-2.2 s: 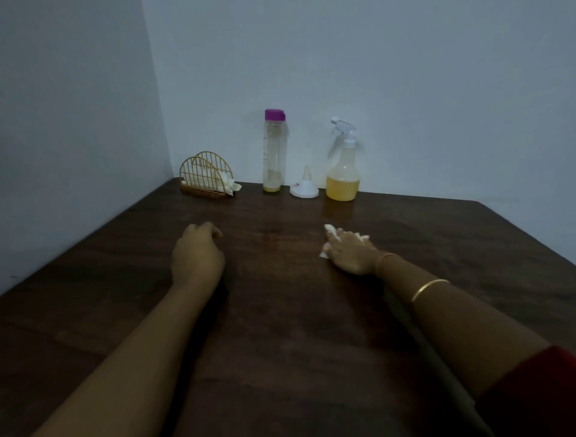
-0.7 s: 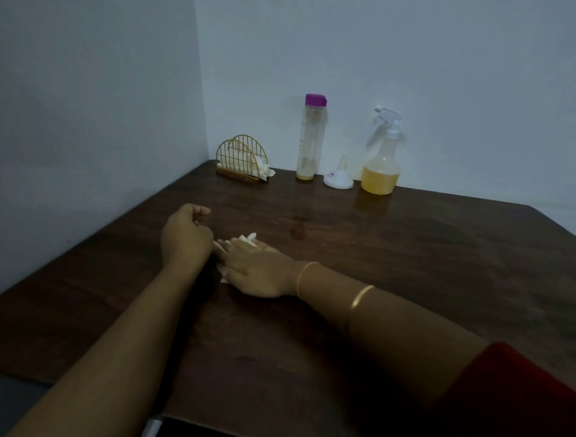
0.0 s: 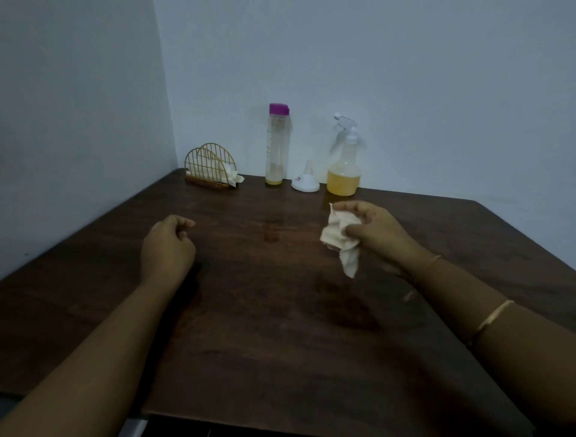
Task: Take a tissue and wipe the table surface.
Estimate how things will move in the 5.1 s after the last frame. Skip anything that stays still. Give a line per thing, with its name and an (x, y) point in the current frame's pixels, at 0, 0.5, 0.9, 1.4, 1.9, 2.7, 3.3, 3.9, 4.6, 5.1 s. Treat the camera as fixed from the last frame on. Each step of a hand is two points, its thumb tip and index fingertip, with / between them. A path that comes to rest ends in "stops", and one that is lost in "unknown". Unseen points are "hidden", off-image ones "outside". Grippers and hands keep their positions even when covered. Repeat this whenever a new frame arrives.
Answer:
crumpled white tissue: (341, 236) (328, 272) (292, 255) (369, 256) (222, 246) (240, 226) (192, 227) (367, 223) (250, 234) (352, 249)
left hand: (180, 231)/(191, 222) (180, 231)/(193, 221) (181, 232)/(194, 220) (188, 228)/(200, 219) (180, 230)/(193, 219) (190, 226)/(195, 218) (184, 248)/(187, 228) (187, 247)/(193, 237) (182, 243)/(185, 226) (192, 244)/(194, 228)
right hand: (345, 232)/(331, 208) (327, 260)/(318, 253) (273, 276)/(277, 248) (339, 265)/(351, 244) (200, 268)/(205, 244) (222, 238)/(229, 229) (185, 251)/(178, 227) (343, 227)/(355, 220) (230, 247)/(238, 236) (317, 254)/(338, 238)

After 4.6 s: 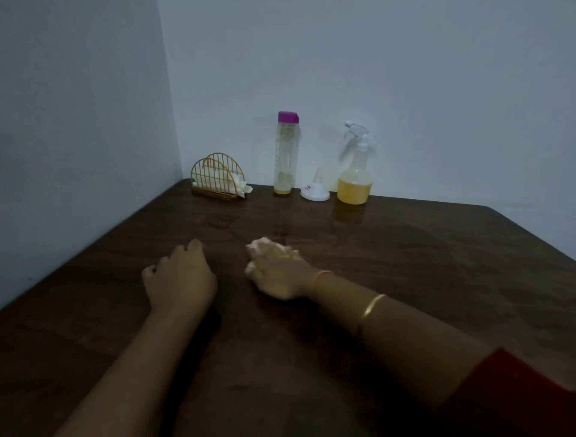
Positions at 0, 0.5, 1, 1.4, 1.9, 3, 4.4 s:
crumpled white tissue: (265, 249) (374, 263) (275, 263) (411, 286) (227, 274) (299, 263) (367, 303)
left hand: (197, 262)/(198, 243) (208, 264)/(208, 245) (199, 251)/(206, 235) (214, 250)/(219, 240) (201, 242)/(207, 232) (216, 250)/(222, 240) (340, 278)/(347, 271)
right hand: (246, 264)/(252, 251) (338, 269)/(357, 251) (256, 282)/(259, 264) (375, 296)/(388, 272) (201, 310)/(198, 299) (263, 277)/(280, 253) (373, 309)/(362, 301)

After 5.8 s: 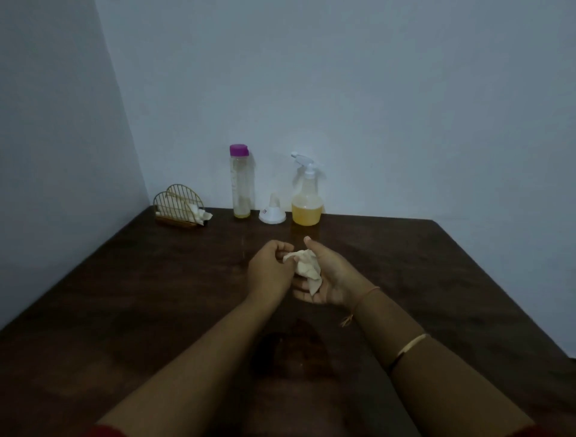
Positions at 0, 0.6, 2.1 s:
crumpled white tissue: (306, 268) (302, 242) outside
left hand: (293, 254)/(294, 247) (283, 241)/(282, 233) outside/(572, 275)
right hand: (301, 240)/(279, 258) (295, 233)/(294, 231) outside

